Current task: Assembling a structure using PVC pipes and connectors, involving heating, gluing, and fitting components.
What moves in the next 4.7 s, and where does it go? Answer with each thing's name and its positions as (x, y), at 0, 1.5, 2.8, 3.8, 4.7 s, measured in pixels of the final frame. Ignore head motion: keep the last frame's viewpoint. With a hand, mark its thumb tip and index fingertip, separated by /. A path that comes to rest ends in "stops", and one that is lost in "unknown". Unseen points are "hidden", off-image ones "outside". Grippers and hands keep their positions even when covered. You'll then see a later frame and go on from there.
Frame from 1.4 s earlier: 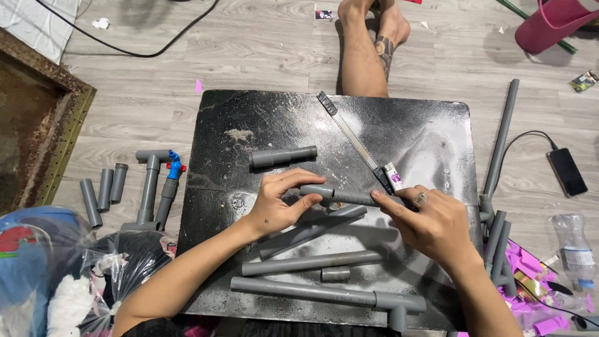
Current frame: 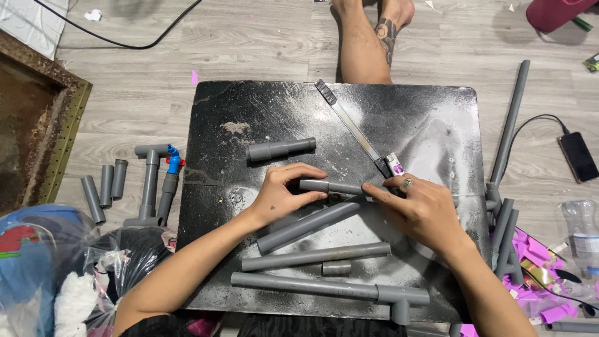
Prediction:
right hand: (385, 194)/(366, 187) (385, 202)/(370, 191) (392, 200)/(376, 196) (393, 205)/(380, 193) (385, 200)/(374, 195)

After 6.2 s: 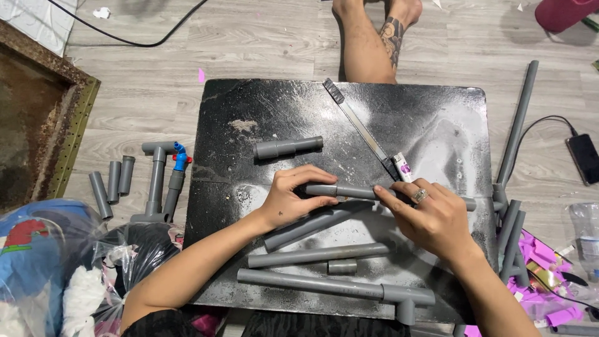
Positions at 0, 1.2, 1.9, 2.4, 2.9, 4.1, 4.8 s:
narrow gray PVC pipe: (404, 198) (408, 164) (426, 133) (461, 136) (430, 145) (391, 124) (398, 135)
gray PVC tee connector: (320, 190) (341, 181) (339, 183) stops
left hand: (337, 199)/(335, 183) (357, 178)/(357, 176) (438, 139)/(434, 130) (423, 173)/(436, 148) (387, 176)/(398, 154) (355, 173)/(357, 146) (356, 174)/(359, 151)
right hand: (393, 196)/(379, 189) (411, 176)/(405, 163) (443, 140)/(476, 63) (490, 133)/(575, 52) (467, 146)/(538, 76) (442, 122)/(549, 65) (542, 100)/(554, 93)

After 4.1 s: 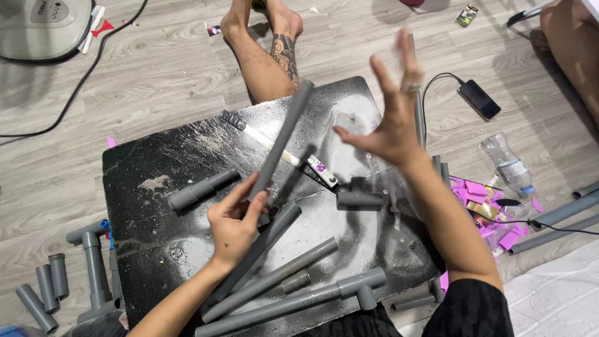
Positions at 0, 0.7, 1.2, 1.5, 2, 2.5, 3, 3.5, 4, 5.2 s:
narrow gray PVC pipe: (282, 142) (292, 149) (288, 143) (306, 152) (299, 180) (295, 183) (324, 173) (320, 184) (314, 190) (313, 197)
gray PVC tee connector: (242, 220) (242, 220) (242, 220) (242, 220) (242, 220) (242, 220) (244, 215) (241, 203) (233, 199) (234, 202)
left hand: (266, 197)/(258, 172) (268, 198)/(262, 176) (263, 196)/(256, 173) (275, 207)/(270, 184) (279, 217)/(276, 192) (266, 201)/(258, 175) (253, 217)/(235, 202) (246, 207)/(241, 191) (230, 191)/(236, 178) (271, 211)/(232, 185)
right hand: (323, 126)/(370, 60) (379, 88)/(380, 83) (354, 93)/(387, 51) (333, 107)/(328, 68) (331, 106)/(345, 120) (331, 158)/(329, 156) (328, 172)/(324, 163) (317, 185)/(306, 176) (319, 185)/(303, 181) (312, 199)/(301, 187)

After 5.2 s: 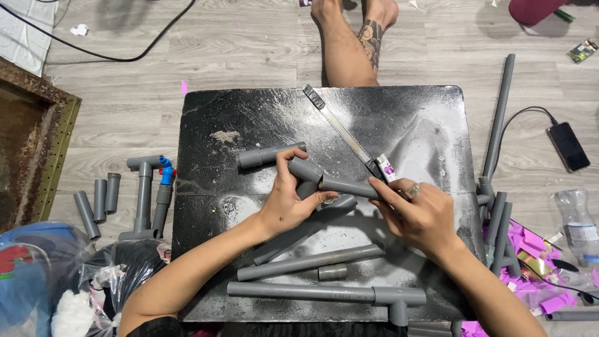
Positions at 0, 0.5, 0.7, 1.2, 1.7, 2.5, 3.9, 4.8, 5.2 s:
narrow gray PVC pipe: (382, 193) (380, 195) (379, 198) (382, 191) (404, 163) (393, 184) (400, 162) (401, 179) (402, 177)
gray PVC tee connector: (306, 175) (306, 178) (305, 181) (309, 173) (301, 158) (319, 165) (305, 168) (317, 179) (315, 178)
left hand: (338, 194)/(308, 158) (338, 194)/(309, 163) (334, 196)/(305, 167) (339, 196)/(310, 156) (317, 162)/(304, 148) (321, 173)/(309, 152) (318, 174)/(316, 159) (335, 184)/(337, 173) (334, 182)/(334, 166)
right hand: (380, 195)/(373, 179) (382, 194)/(372, 182) (377, 200)/(371, 184) (386, 189)/(377, 179) (413, 162)/(409, 151) (389, 193)/(381, 179) (380, 164)/(369, 156) (367, 178)/(363, 171) (365, 177)/(362, 170)

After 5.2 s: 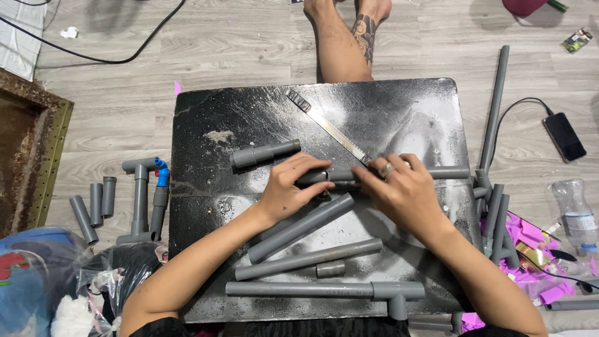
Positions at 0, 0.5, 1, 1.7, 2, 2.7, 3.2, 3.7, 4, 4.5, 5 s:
narrow gray PVC pipe: (399, 174) (333, 119) stops
gray PVC tee connector: (312, 177) (303, 168) (305, 173) (311, 176) (310, 176) (307, 174) (306, 173) stops
wide gray PVC pipe: (300, 227) (297, 233) (418, 156) (396, 156) (395, 155) (390, 155) stops
left hand: (330, 180)/(330, 164) (323, 169)/(315, 162) (324, 174)/(325, 164) (326, 177)/(330, 164) (329, 181)/(329, 166) (325, 176)/(323, 163) (324, 175)/(322, 163) (324, 174)/(322, 161) (326, 176)/(322, 160) (324, 174)/(323, 161) (325, 175)/(319, 146)
right hand: (362, 174)/(359, 168) (332, 222)/(320, 215) (483, 139)/(476, 119) (444, 138)/(449, 126) (443, 138)/(447, 126) (440, 138)/(443, 130) (434, 138)/(438, 130) (429, 142)/(433, 135) stops

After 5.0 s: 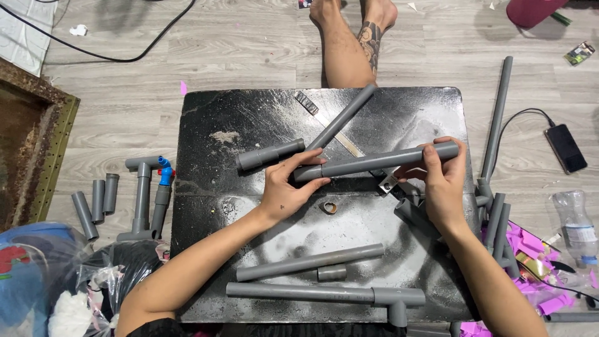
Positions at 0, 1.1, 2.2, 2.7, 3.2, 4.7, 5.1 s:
gray PVC tee connector: (308, 173) (307, 176) (305, 173) (311, 181) (308, 181) hidden (291, 179)
wide gray PVC pipe: (390, 160) (388, 161) (387, 158) (394, 130) (390, 147) (317, 161) (309, 155)
small hacksaw with black handle: (344, 139) (344, 139) (344, 139) (344, 139) (344, 139) (351, 149) (352, 149)
left hand: (329, 177)/(324, 149) (330, 177)/(329, 159) (328, 174)/(323, 152) (334, 183)/(326, 167) (333, 179)/(326, 168) (317, 176)/(321, 161) (312, 166)/(315, 152)
right hand: (431, 148)/(439, 141) (420, 151)/(434, 140) (432, 148)/(435, 138) (417, 172)/(434, 166) (384, 180)/(382, 159) (385, 191)/(389, 169) (391, 191)/(393, 178)

